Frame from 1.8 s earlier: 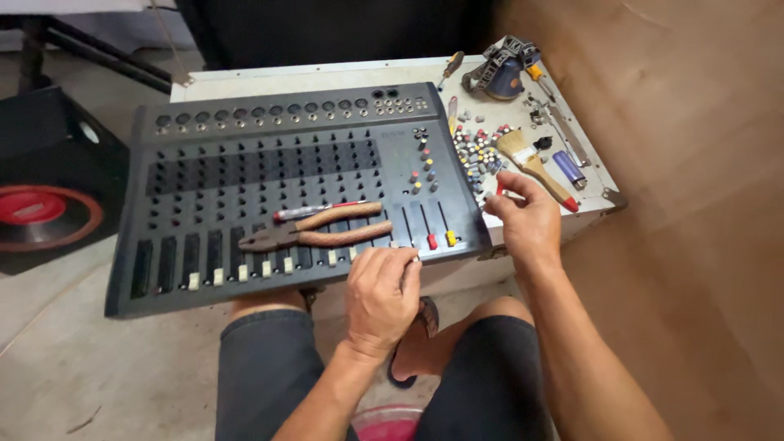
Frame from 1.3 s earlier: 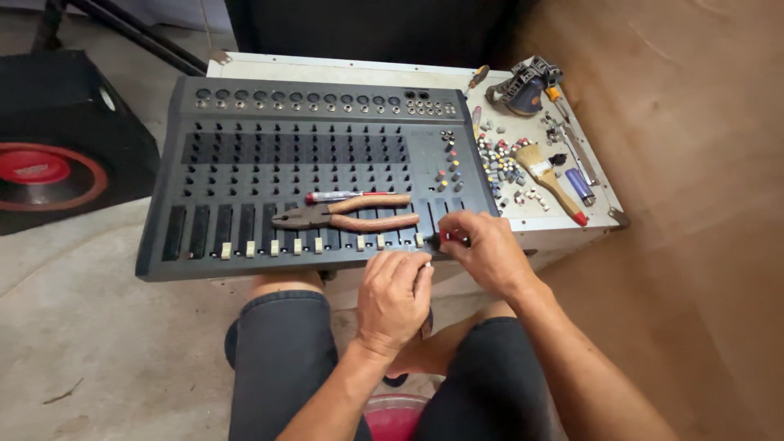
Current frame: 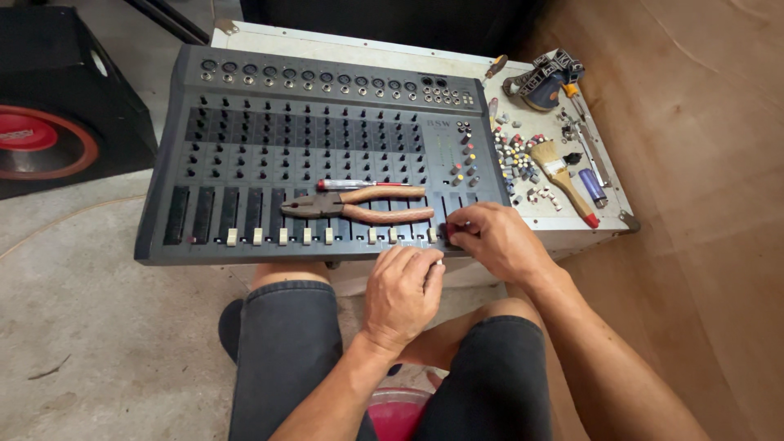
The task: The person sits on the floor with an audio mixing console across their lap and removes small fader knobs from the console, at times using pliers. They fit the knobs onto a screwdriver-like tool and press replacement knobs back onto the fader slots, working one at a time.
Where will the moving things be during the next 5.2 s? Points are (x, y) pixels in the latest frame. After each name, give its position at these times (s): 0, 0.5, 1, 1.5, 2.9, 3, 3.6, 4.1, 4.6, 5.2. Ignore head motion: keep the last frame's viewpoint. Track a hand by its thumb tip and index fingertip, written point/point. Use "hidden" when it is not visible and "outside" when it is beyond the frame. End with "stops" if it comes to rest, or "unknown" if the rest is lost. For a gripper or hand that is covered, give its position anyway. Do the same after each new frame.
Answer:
small white fader knob: (439, 261) (441, 268) (441, 270) (437, 269) (426, 292) (426, 292) (421, 291) (419, 286) (426, 293) (399, 261)
left hand: (440, 267)/(438, 257) (441, 271)/(441, 263) (441, 276)/(440, 266) (437, 274)/(436, 265) (416, 287)/(427, 293) (416, 288)/(428, 293) (415, 281)/(424, 285) (410, 280)/(421, 285) (414, 290)/(426, 299) (391, 258)/(393, 256)
right hand: (455, 238)/(451, 224) (468, 238)/(462, 217) (462, 252)/(450, 227) (482, 239)/(481, 224) (429, 299)/(432, 293) (431, 301)/(433, 289) (423, 298)/(426, 286) (426, 289)/(420, 282) (432, 299)/(429, 289) (371, 188)/(367, 180)

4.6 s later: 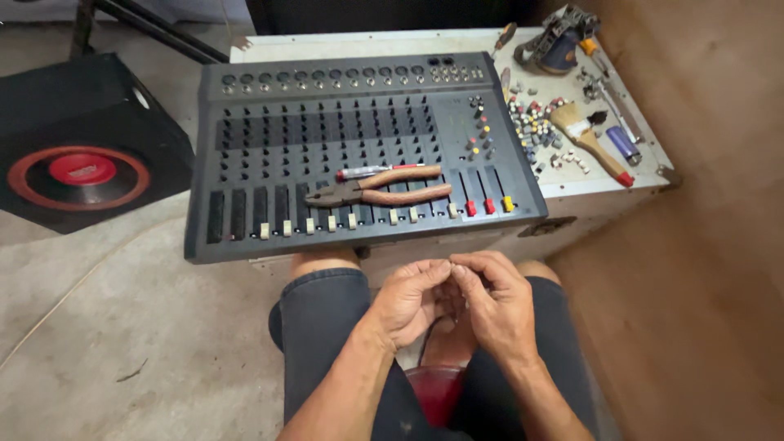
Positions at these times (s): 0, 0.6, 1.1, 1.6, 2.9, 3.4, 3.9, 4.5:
small white fader knob: (453, 266) (423, 238) (425, 219) (427, 232) (432, 243) (442, 254) (443, 255) (457, 266)
clear and red tester screwdriver: (377, 169) (372, 166) (356, 162) (352, 154) (532, 308) (505, 316) (496, 322) (504, 330)
left hand: (441, 264)/(455, 272) (415, 235)/(418, 234) (411, 231)/(415, 229) (418, 232)/(422, 230) (423, 243)/(430, 233) (431, 254)/(440, 246) (431, 253)/(437, 247) (446, 265)/(457, 261)
right hand: (459, 270)/(456, 261) (388, 169)/(383, 162) (372, 167)/(366, 160) (367, 158)/(362, 147) (522, 298)/(534, 295) (488, 311)/(490, 294) (477, 314)/(481, 299) (476, 307)/(478, 294)

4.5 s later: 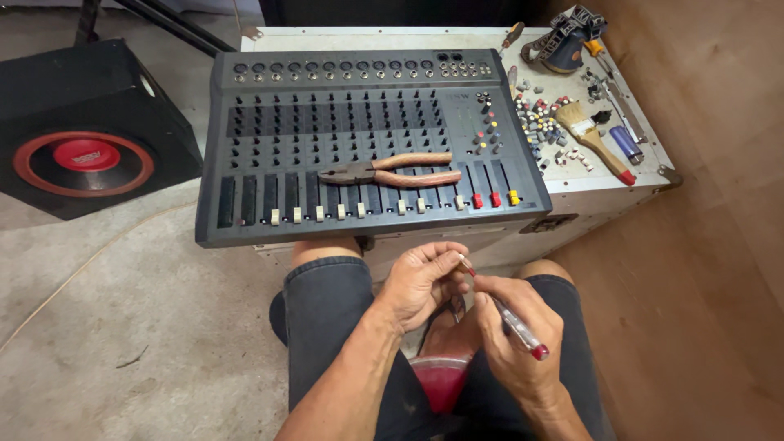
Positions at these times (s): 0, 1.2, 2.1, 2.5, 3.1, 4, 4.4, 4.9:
small white fader knob: (462, 257) (457, 259) (458, 262) (459, 265) (458, 261) (465, 265) (472, 272) (461, 265)
clear and red tester screwdriver: (508, 317) (526, 309) (521, 310) (518, 309) (524, 313) (523, 311) (539, 312) (551, 322)
left hand: (451, 256)/(462, 253) (447, 257)/(456, 253) (450, 261)/(458, 258) (452, 263)/(460, 258) (447, 263)/(457, 256) (455, 265)/(463, 258) (465, 273)/(475, 267) (453, 265)/(462, 261)
right hand: (481, 295)/(484, 282) (495, 293)/(501, 286) (489, 294)/(494, 285) (486, 292)/(493, 285) (490, 292)/(499, 286) (487, 291)/(489, 279) (488, 289)/(489, 278) (500, 292)/(500, 283)

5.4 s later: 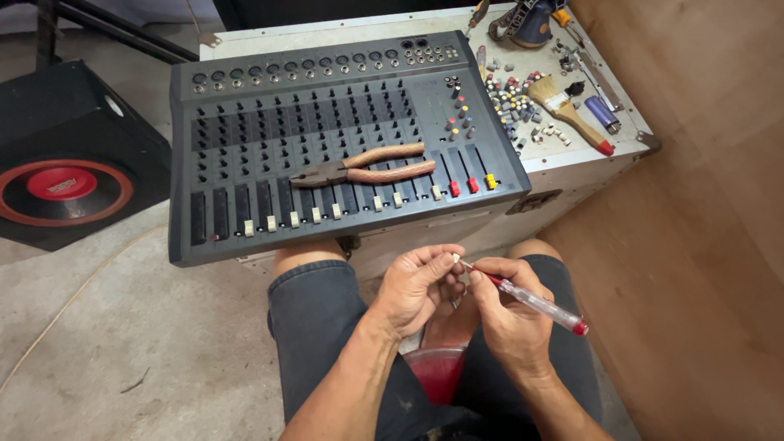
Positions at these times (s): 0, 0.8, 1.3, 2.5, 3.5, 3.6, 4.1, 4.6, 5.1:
clear and red tester screwdriver: (527, 296) (523, 298) (538, 302) (505, 305) (498, 309) stops
right hand: (475, 276)/(478, 267) (473, 278)/(478, 270) (491, 280)/(493, 271) (467, 279)/(479, 261) (461, 283)/(474, 267) (462, 284)/(474, 267) stops

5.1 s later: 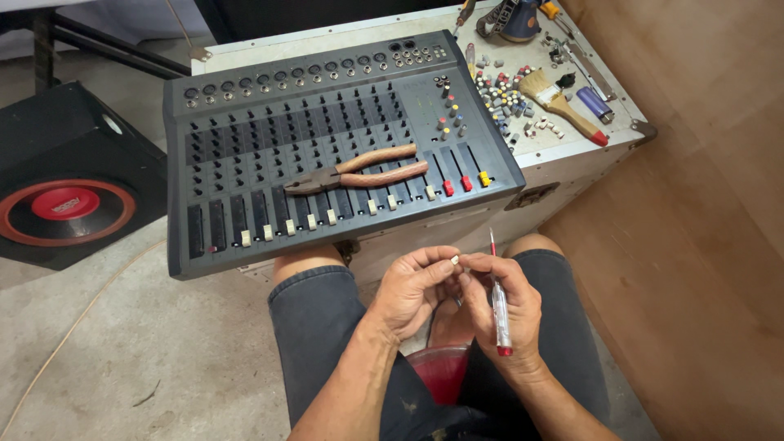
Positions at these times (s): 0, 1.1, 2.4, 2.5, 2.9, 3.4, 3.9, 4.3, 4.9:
small white fader knob: (454, 260) (463, 267) (390, 246) (369, 246) (321, 259) (319, 260) (319, 261) (248, 242) (235, 237)
clear and red tester screwdriver: (499, 303) (501, 301) (432, 273) (410, 276) (362, 279) (357, 279) (356, 278) (365, 280) (362, 298)
left hand: (445, 264)/(453, 255) (454, 264)/(460, 270) (385, 251)/(388, 243) (364, 252)/(366, 245) (319, 262)/(320, 257) (316, 261)/(319, 257) (315, 261)/(318, 258) (243, 244)/(243, 240) (228, 240)/(226, 234)
right hand: (465, 277)/(471, 262) (468, 275)/(473, 259) (396, 252)/(399, 240) (375, 254)/(375, 244) (325, 262)/(326, 250) (323, 266)/(322, 254) (323, 266)/(323, 252) (335, 266)/(332, 255) (339, 282)/(328, 273)

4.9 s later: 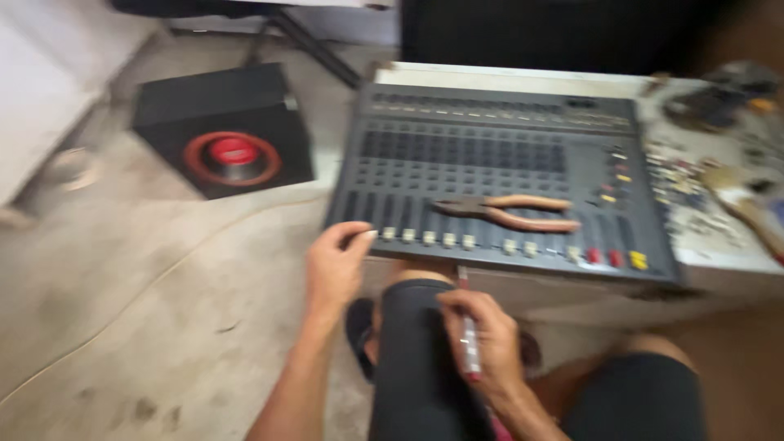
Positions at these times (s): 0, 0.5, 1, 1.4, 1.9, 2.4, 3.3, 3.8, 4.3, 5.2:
small white fader knob: (372, 233) (550, 269) hidden hidden hidden hidden hidden hidden hidden hidden
clear and red tester screwdriver: (468, 333) (601, 333) (701, 370) (684, 348) (626, 320) (464, 301) (487, 264) (559, 239) (566, 206) (400, 135)
pliers with tan handles: (500, 209) (500, 209) (500, 209) (500, 209) (500, 209) (500, 209) (500, 209) (505, 208) (504, 189) (354, 160)
left hand: (367, 234)/(365, 228) (544, 268)/(542, 264) (706, 257)/(708, 260) (703, 240)/(699, 246) (606, 261)/(605, 258) (383, 254)/(380, 244) (398, 233)/(398, 222) (521, 222)/(532, 208) (516, 193)/(523, 181) (362, 191)/(382, 161)
right hand: (451, 309)/(444, 297) (585, 295)/(588, 286) (698, 334)/(701, 331) (677, 318)/(685, 309) (609, 288)/(614, 271) (443, 277)/(442, 266) (467, 241)/(470, 232) (558, 236)/(558, 220) (548, 187)/(553, 187) (359, 134)/(373, 121)

